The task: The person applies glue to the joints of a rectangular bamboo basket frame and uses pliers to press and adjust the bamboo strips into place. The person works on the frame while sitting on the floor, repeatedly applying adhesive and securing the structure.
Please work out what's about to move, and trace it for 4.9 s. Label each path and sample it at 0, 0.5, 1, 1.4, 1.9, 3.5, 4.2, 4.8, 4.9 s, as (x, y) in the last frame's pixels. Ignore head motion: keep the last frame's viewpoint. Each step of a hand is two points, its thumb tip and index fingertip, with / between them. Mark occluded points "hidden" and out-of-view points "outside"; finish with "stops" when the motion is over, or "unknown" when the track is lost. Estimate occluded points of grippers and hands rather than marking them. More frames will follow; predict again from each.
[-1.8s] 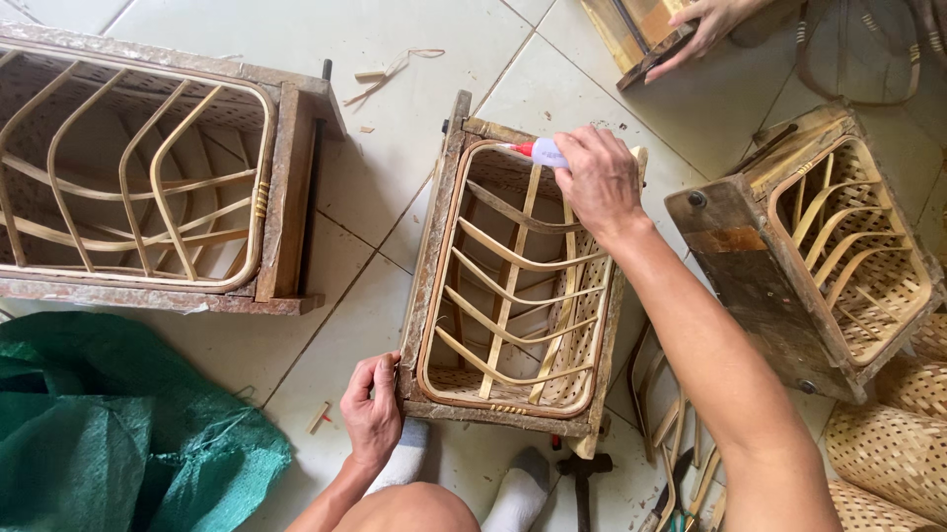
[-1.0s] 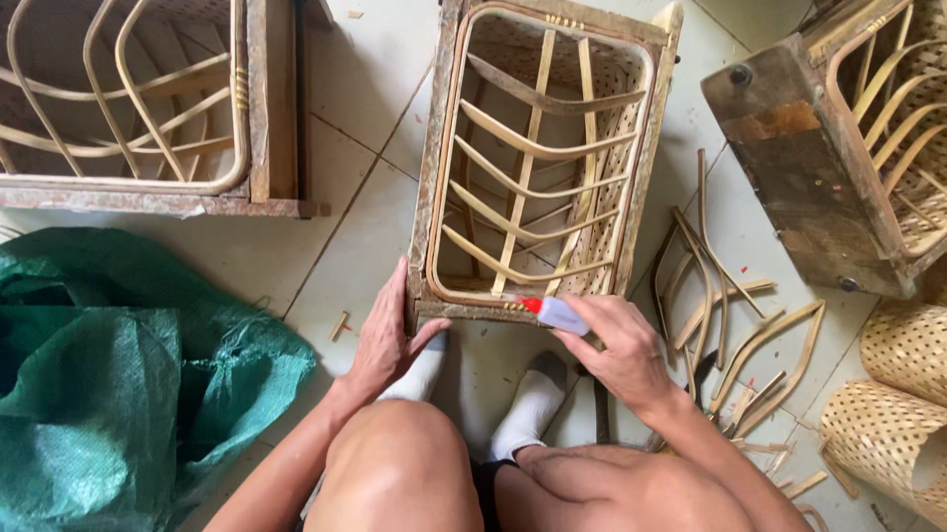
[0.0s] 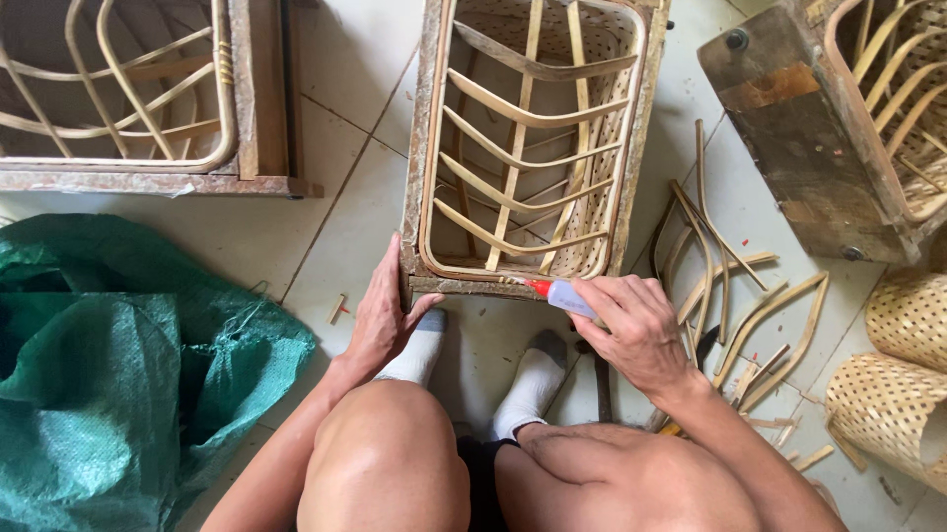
small glue bottle with red nozzle: (568, 297) (580, 298) (590, 295) (713, 289) (755, 215) (711, 228) stops
wooden mold with five-rib bamboo basket: (530, 136) (525, 133) (518, 131) (502, 140) (447, 148) (523, 189) (396, 95) (329, 83) (299, 94)
left hand: (437, 300)/(393, 239) (437, 299)/(389, 236) (436, 295)/(388, 229) (448, 297)/(410, 224) (245, 254)/(244, 247) (285, 54)/(291, 17) (257, 220)/(282, 224) (105, 179)/(188, 206) (27, 161)/(129, 190)
right hand: (575, 314)/(577, 281) (587, 317)/(591, 283) (601, 312)/(602, 280) (690, 297)/(702, 285) (737, 209)/(758, 211) (592, 285)/(604, 291) (474, 219)/(464, 183) (470, 136)/(480, 108) (425, 181)/(434, 129)

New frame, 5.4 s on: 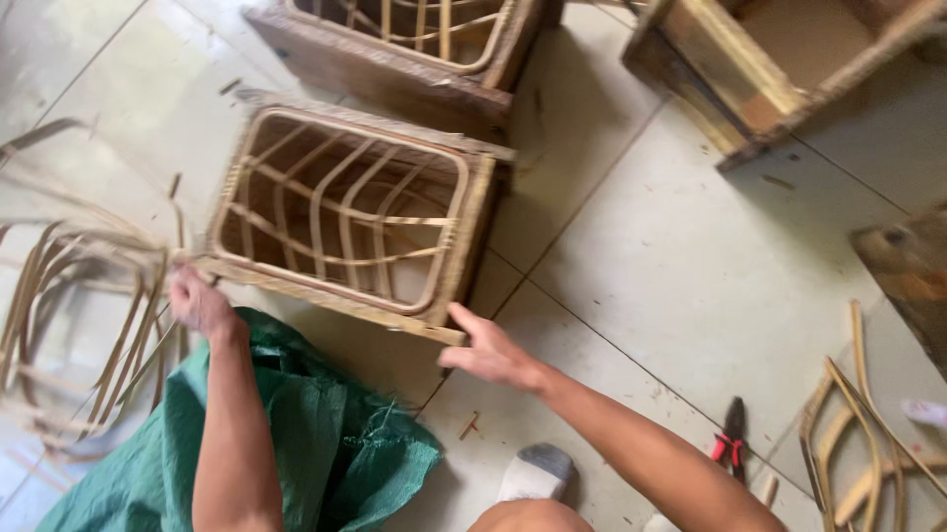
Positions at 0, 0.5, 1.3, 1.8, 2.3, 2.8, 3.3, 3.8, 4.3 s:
wooden mold with four-rib bamboo basket: (910, 281) (910, 281) outside outside (906, 385) (847, 397) (816, 425) (786, 390) (781, 394)
dark metal hammer: outside outside outside outside outside outside outside outside (841, 524)
left hand: (177, 264)/(190, 269) (529, 361)/(507, 322) (629, 384)/(636, 339) (735, 374)/(768, 324) (708, 400)/(771, 343) (675, 452)/(723, 396) (667, 496)/(699, 456) (633, 388)/(625, 348) (637, 402)/(628, 362)
right hand: (445, 359)/(452, 302) (736, 298)/(747, 276) (873, 287)/(890, 315) (766, 402)/(788, 409) (802, 494)/(813, 481) outside/(734, 529) outside outside outside

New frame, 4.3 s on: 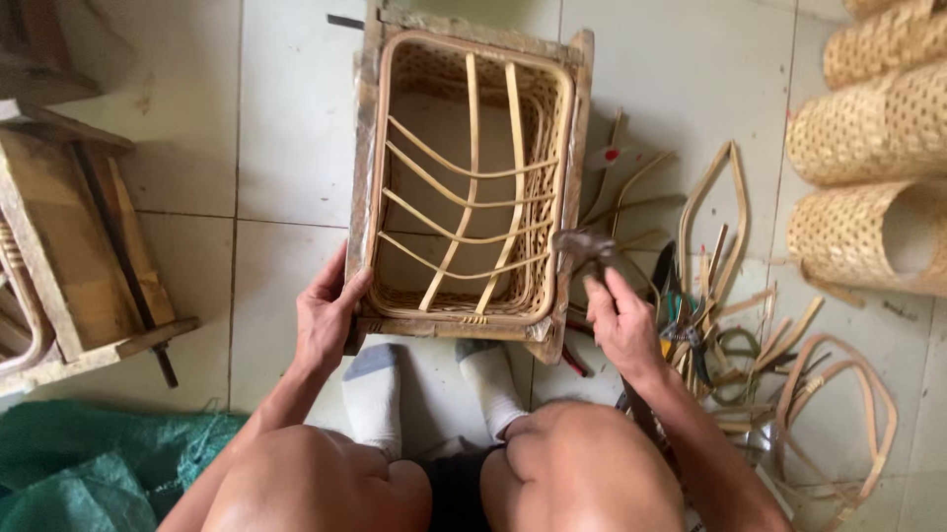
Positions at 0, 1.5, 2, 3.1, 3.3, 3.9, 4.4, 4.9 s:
wooden mold with four-rib bamboo basket: (468, 180) (437, 174) (452, 185) (447, 194) (439, 209) (458, 260) (462, 223) (473, 239)
dark metal hammer: (589, 254) (370, 93) (349, 219) (349, 278) (352, 261) (373, 257) (544, 362) (597, 270)
left hand: (366, 268)/(351, 235) (355, 221)/(347, 199) (326, 305)/(347, 284) (308, 295)/(347, 272) (313, 308)/(350, 287) (391, 344)/(327, 290) (411, 318)/(406, 281) (418, 333)/(409, 301)
right hand: (592, 282)/(590, 277) (387, 104)/(375, 88) (375, 243)/(360, 208) (375, 298)/(358, 258) (381, 292)/(373, 262) (405, 283)/(403, 277) (553, 427)/(564, 368) (593, 300)/(583, 295)

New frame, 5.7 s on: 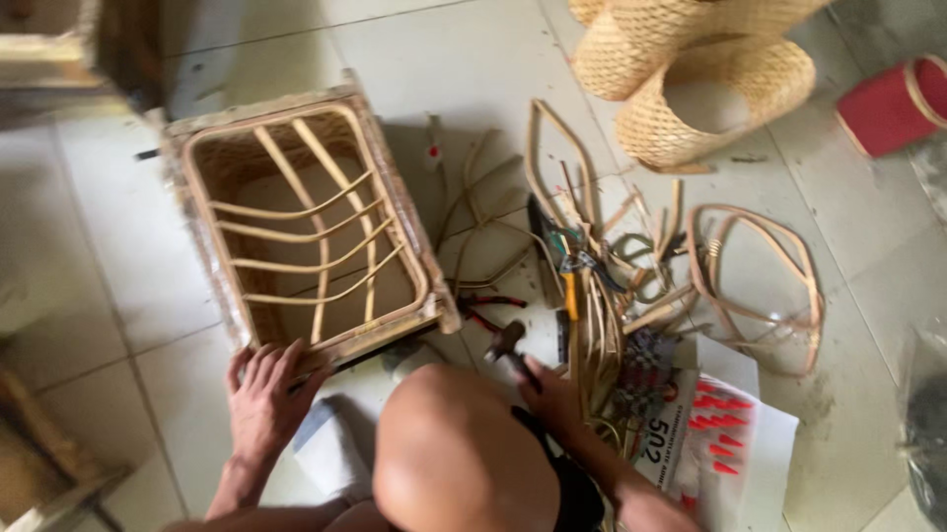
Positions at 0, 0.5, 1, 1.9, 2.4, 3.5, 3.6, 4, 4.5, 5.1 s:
dark metal hammer: (511, 350) (495, 358) (481, 366) stops
red-handled pliers: (485, 310) (485, 310) (502, 316) (249, 347) (232, 349) (215, 303) (215, 306) (195, 308) (206, 372) (191, 387)
left hand: (324, 376)/(298, 345) (287, 377)/(276, 361) (241, 363)/(224, 342) (238, 366)/(229, 343) (240, 362)/(230, 342) (236, 329)/(226, 309) (234, 327)/(225, 307) (231, 322)/(224, 305) (252, 385)/(234, 361) (261, 375)/(239, 357)
right hand: (518, 380)/(523, 359) (491, 337)/(502, 328) (528, 332)/(534, 318) (328, 337)/(321, 332) (325, 336)/(314, 331) (316, 300)/(308, 298) (321, 304)/(312, 301) (310, 301)/(330, 296) (346, 338)/(345, 337) (331, 355)/(346, 344)

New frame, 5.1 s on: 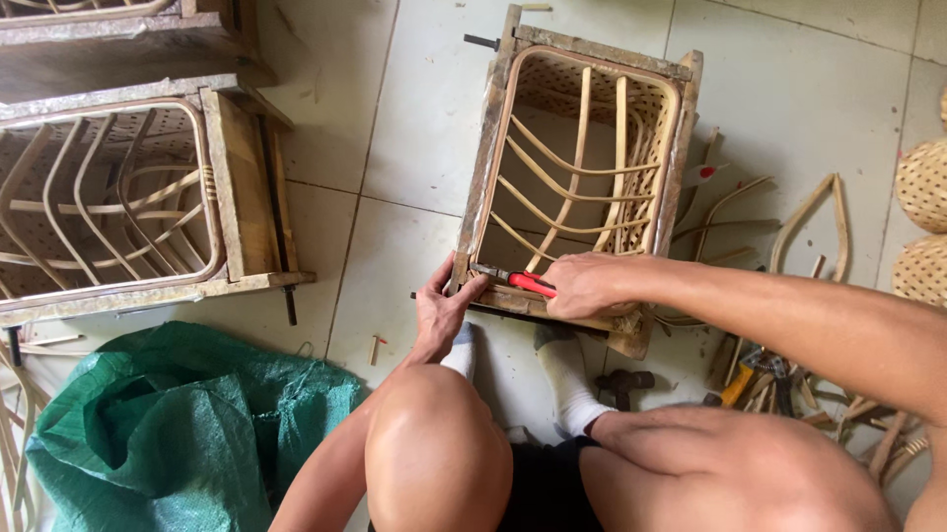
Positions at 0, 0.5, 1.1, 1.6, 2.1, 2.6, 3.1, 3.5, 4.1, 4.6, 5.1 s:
wooden mold with four-rib bamboo basket: (577, 185) (579, 175) (602, 164) (606, 178) (601, 174) (615, 170) (608, 167) (621, 162) (612, 166) (602, 162) (593, 172)
dark metal hammer: (624, 386) (624, 386) (624, 386) (624, 386) (631, 392) (666, 340) (656, 310) (696, 302) (714, 202) (636, 308) (517, 267)
red-handled pliers: (518, 281) (544, 257) (680, 237) (753, 357) (726, 367) stops
left hand: (482, 280)/(464, 252) (480, 269)/(470, 237) (500, 302)/(511, 263) (498, 310)/(546, 286) (509, 304)/(552, 278) (508, 305)/(558, 282) (516, 305)/(553, 278) (538, 303)/(544, 265) (498, 248)/(482, 204) (491, 264)/(481, 219) (439, 232)/(470, 233)
right hand: (559, 305)/(567, 301) (595, 262)/(558, 257) (644, 286)/(614, 268) (693, 372)/(700, 385) (680, 360)/(680, 364) (676, 370)/(672, 360) (672, 350)/(669, 340) (699, 337)/(697, 329) (721, 240)/(710, 249) (653, 348)/(654, 340) (548, 287)/(540, 262)

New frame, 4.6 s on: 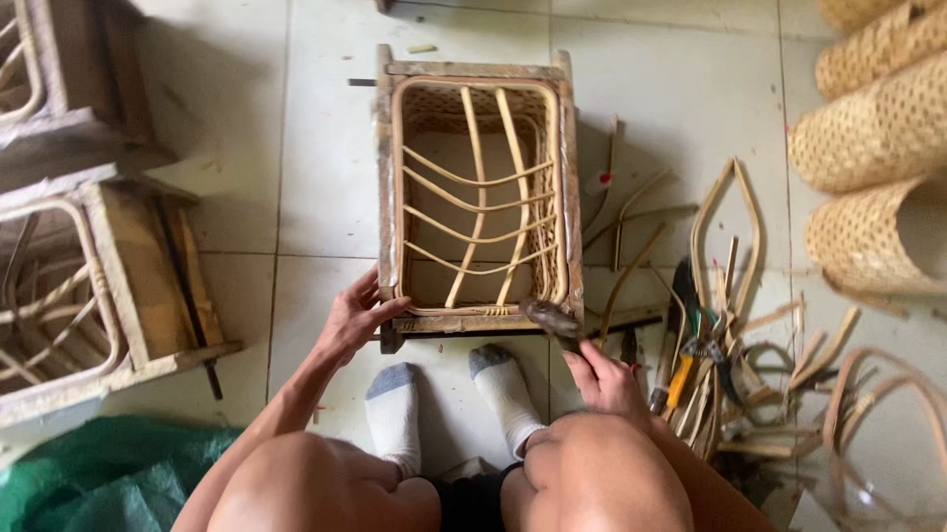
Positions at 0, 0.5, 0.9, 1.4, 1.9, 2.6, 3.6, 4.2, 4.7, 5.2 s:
dark metal hammer: (556, 325) (410, 310) (383, 227) (398, 291) (521, 55) (383, 113) (600, 312) (589, 369) (571, 378) (597, 393)
left hand: (402, 307)/(390, 264) (345, 283)/(383, 278) (350, 288)/(377, 282) (362, 274)/(363, 266) (438, 342)/(432, 308) (436, 342)/(428, 312) (425, 338)/(428, 302) (399, 316)/(387, 283) (409, 315)/(391, 280) (416, 301)/(402, 279)
right hand: (574, 363)/(577, 354) (440, 325)/(432, 302) (412, 245)/(417, 257) (430, 300)/(428, 290) (537, 90)/(529, 105) (409, 137)/(422, 159) (608, 351)/(606, 334) (596, 366)/(600, 357) (582, 364)/(586, 353) (617, 351)/(632, 335)

